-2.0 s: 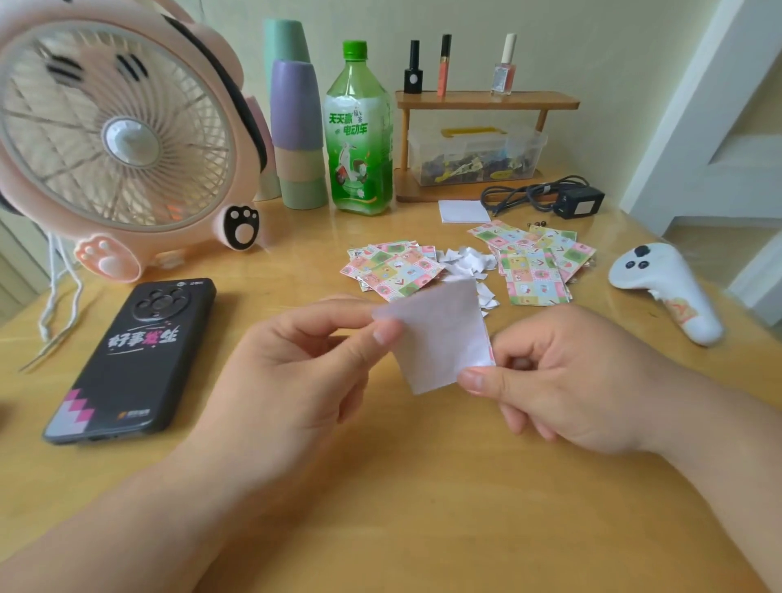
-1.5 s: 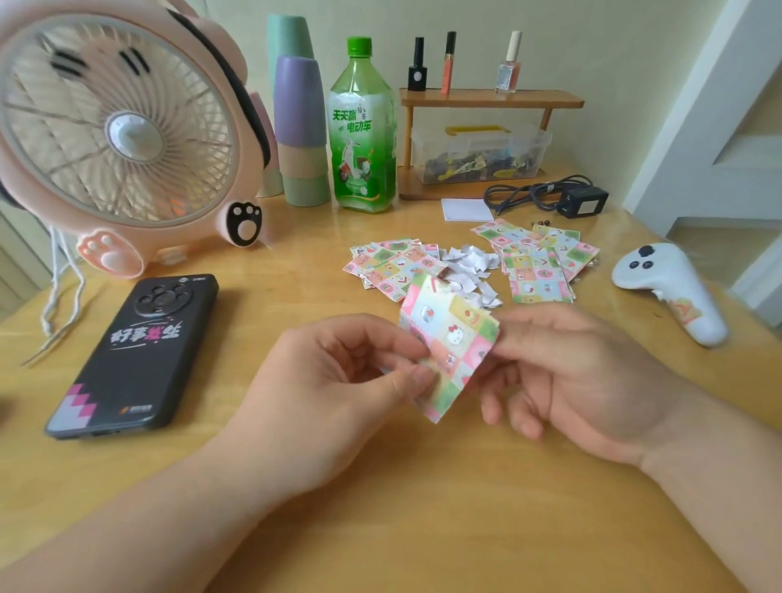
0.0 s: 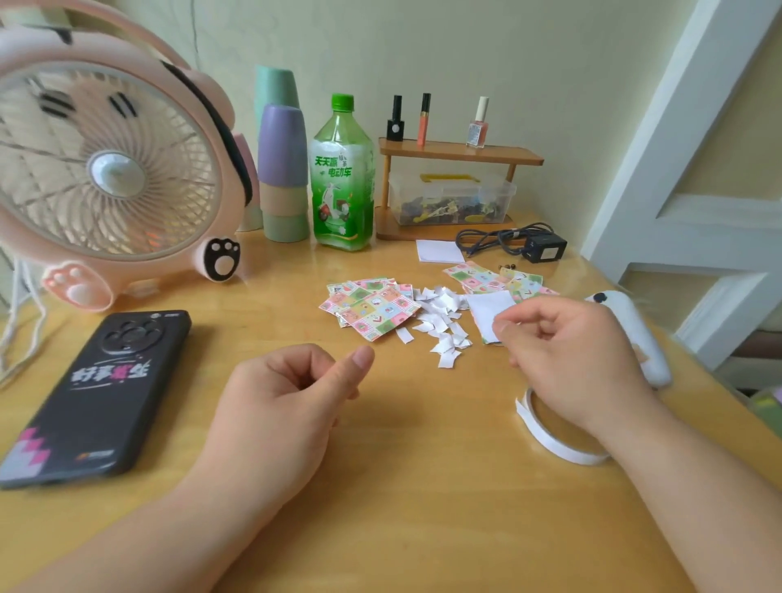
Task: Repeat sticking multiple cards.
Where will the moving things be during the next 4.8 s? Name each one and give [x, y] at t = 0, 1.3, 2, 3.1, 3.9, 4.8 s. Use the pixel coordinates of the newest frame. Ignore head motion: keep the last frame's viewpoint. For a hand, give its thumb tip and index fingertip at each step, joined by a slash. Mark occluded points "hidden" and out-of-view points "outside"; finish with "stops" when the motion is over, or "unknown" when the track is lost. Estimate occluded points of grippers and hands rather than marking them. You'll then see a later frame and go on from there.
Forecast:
patterned card with white back: [380, 312] [383, 345] [372, 405] [387, 403] stops
roll of white double-sided tape: [562, 430] [562, 430] [537, 407] [470, 369] [460, 425] [475, 422]
left hand: [373, 345]/[340, 417] [361, 348]/[333, 301] [384, 386]/[383, 386] [472, 374]/[462, 339] [433, 366]/[441, 364] [462, 378]/[464, 346]
right hand: [499, 324]/[494, 332] [424, 327]/[426, 343] [513, 440]/[519, 406] [462, 383]/[454, 314] [449, 383]/[434, 374] [459, 373]/[444, 378]

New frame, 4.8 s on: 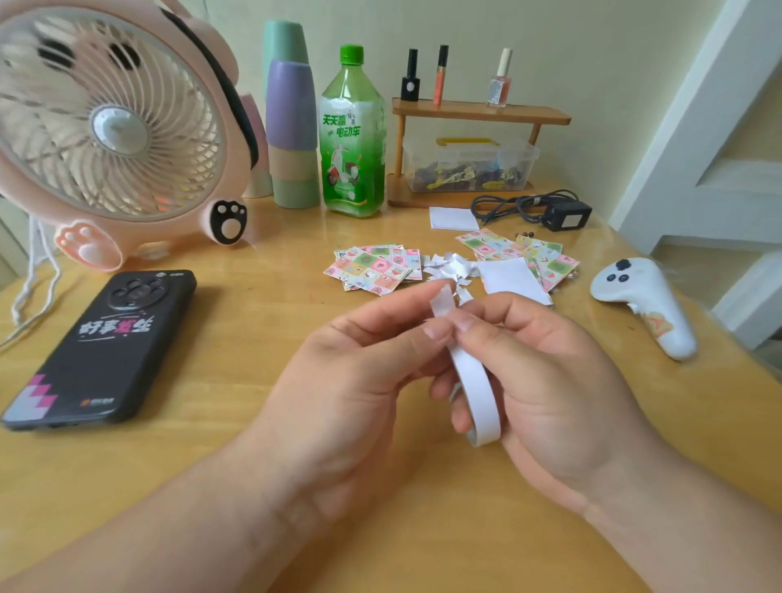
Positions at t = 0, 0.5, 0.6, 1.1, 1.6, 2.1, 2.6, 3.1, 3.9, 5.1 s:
roll of white double-sided tape: [472, 381] [468, 376] [465, 376] [454, 374] [454, 387] [466, 357] [454, 359] [504, 339] [529, 383] [529, 383]
left hand: [458, 334]/[464, 304] [464, 343]/[465, 298] [457, 337]/[467, 304] [429, 305]/[444, 299] [449, 319]/[441, 301] [434, 323]/[427, 296] [433, 318]/[428, 299] [381, 295]/[369, 287] [470, 365]/[461, 371] [466, 421]/[485, 310]
right hand: [453, 328]/[440, 335] [445, 323]/[438, 337] [441, 325]/[435, 336] [422, 341]/[432, 296] [426, 325]/[426, 339] [431, 330]/[434, 350] [436, 332]/[440, 359] [461, 325]/[469, 326] [476, 318]/[494, 327] [472, 317]/[482, 311]

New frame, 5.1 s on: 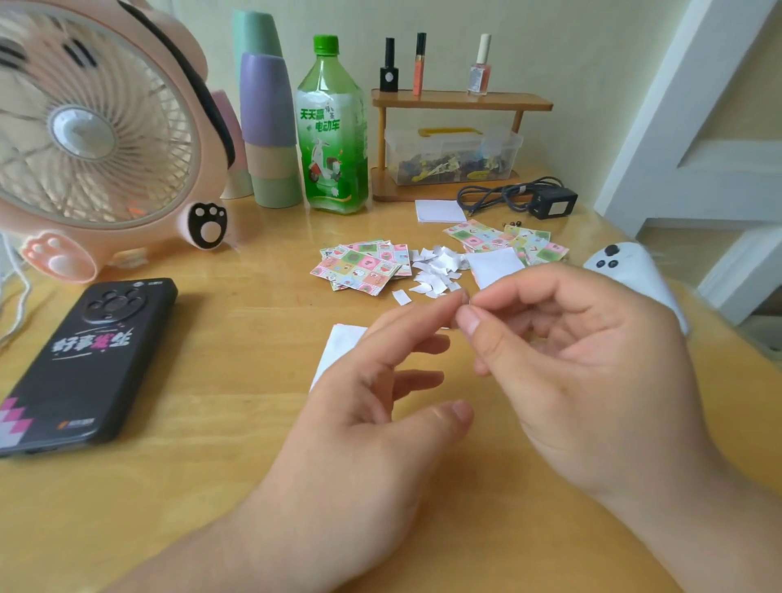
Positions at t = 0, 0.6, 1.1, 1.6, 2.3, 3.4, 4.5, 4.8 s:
patterned card with white back: [338, 350] [338, 350] [338, 350] [338, 350] [338, 350] [364, 363] [372, 363] [386, 346]
left hand: [464, 422]/[478, 306] [470, 426]/[483, 302] [473, 432]/[482, 305] [468, 431]/[483, 304] [410, 411]/[459, 334] [390, 370]/[360, 275] [372, 335]/[346, 290] [365, 284]/[346, 264]
right hand: [466, 315]/[475, 308] [461, 318]/[472, 301] [456, 320]/[476, 313] [456, 322]/[473, 309] [453, 360]/[458, 363] [384, 398]/[384, 327] [375, 404]/[384, 302] [406, 332]/[399, 322]

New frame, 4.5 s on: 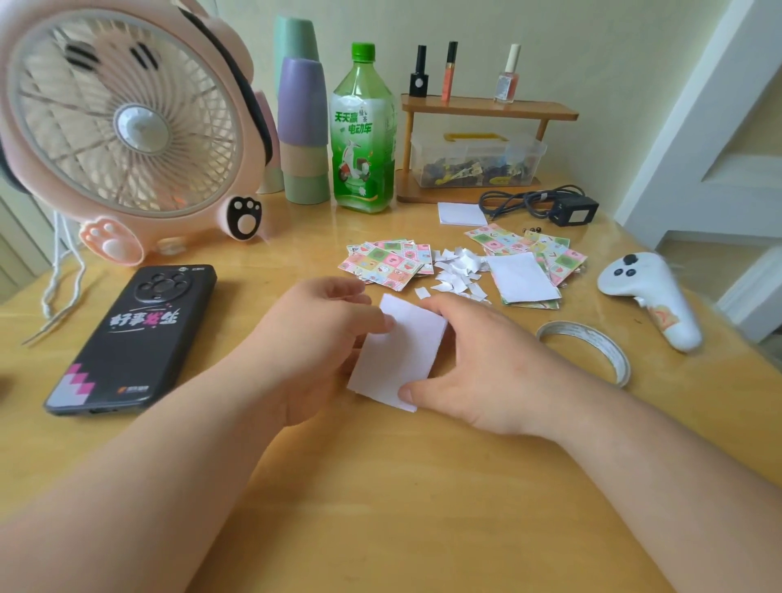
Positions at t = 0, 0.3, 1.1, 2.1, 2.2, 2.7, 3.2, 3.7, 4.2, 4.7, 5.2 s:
patterned card with white back: [398, 351] [414, 335] [463, 382] [500, 323] [497, 335] [518, 398] [517, 382] [520, 386] [521, 384] [531, 379] [547, 391]
left hand: [398, 325]/[374, 284] [396, 277]/[377, 259] [425, 333]/[418, 285] [441, 362]/[427, 292] [439, 368]/[429, 295] [448, 396]/[445, 310] [454, 369]/[467, 313] [464, 359]/[480, 314] [460, 352]/[478, 332] [486, 374]/[504, 366] [489, 369]/[503, 378]
right hand: [398, 389]/[409, 296] [430, 325]/[425, 314] [475, 359]/[435, 334] [468, 335]/[473, 313] [475, 380]/[475, 365] [479, 366]/[465, 376] [487, 342]/[462, 351] [485, 348]/[453, 356] [484, 355]/[461, 341] [497, 368]/[484, 400] [491, 383]/[486, 411]

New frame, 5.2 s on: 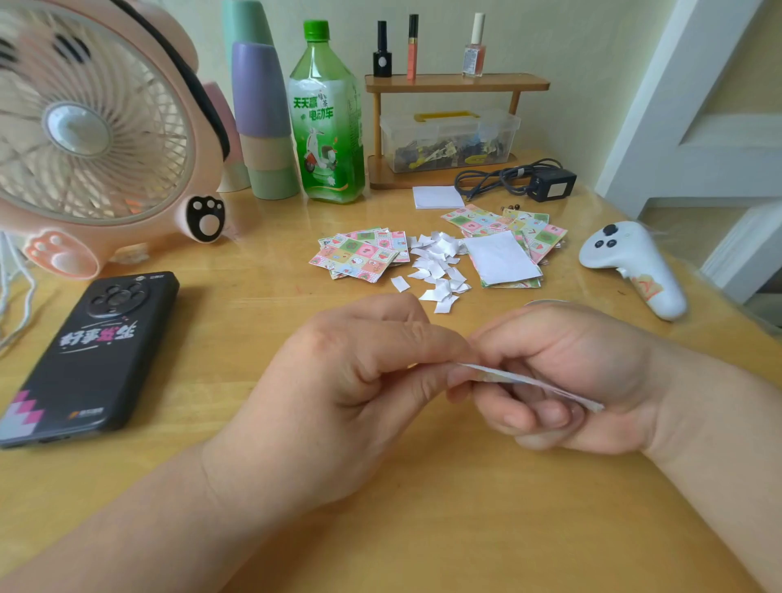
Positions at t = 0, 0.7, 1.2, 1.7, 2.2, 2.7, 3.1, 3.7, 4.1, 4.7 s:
patterned card with white back: [519, 380] [515, 376] [507, 355] [490, 385] [479, 396] [462, 374] [466, 369] [475, 368] [471, 366] [471, 389]
left hand: [461, 359]/[478, 368] [450, 372]/[449, 201] [437, 373]/[439, 211] [424, 398]/[381, 207] [364, 341]/[363, 239] [387, 315]/[412, 332] [395, 337]/[415, 332] [405, 339]/[435, 325] [400, 343]/[422, 325] [412, 391]/[433, 351]
right hand: [466, 374]/[462, 404] [453, 361]/[443, 377] [469, 352]/[453, 343] [450, 378]/[421, 303] [446, 395]/[412, 300] [437, 369]/[422, 274] [438, 359]/[427, 271] [455, 363]/[427, 290] [440, 356]/[428, 274] [433, 386]/[420, 281]

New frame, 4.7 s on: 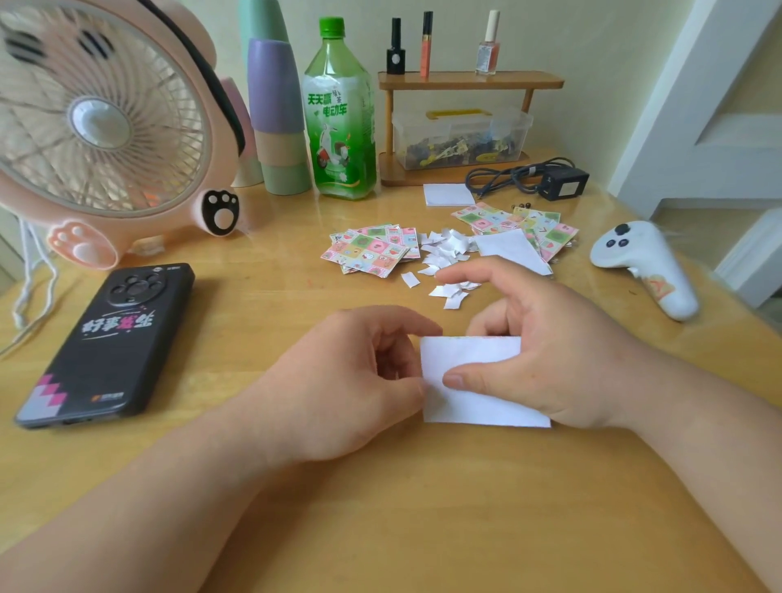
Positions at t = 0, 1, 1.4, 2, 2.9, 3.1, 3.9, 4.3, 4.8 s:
patterned card with white back: [481, 381] [438, 433] stops
roll of white double-sided tape: hidden [550, 343] [440, 312] [429, 365] [440, 357] [428, 359] [415, 355] [430, 372] [488, 326]
left hand: [422, 383]/[444, 345] [420, 301]/[416, 329] [451, 320]/[448, 280] [425, 302]/[435, 260] [429, 287]/[443, 266] [423, 280]/[443, 282] [426, 292]/[430, 269] [429, 287]/[424, 275] [425, 285]/[421, 274]
right hand: [442, 379]/[432, 276] [563, 373]/[508, 336] [454, 341]/[442, 249] [435, 316]/[425, 307] [441, 302]/[424, 312] [438, 305]/[422, 312] [422, 309]/[413, 326] [422, 301]/[412, 284] [424, 301]/[452, 357]

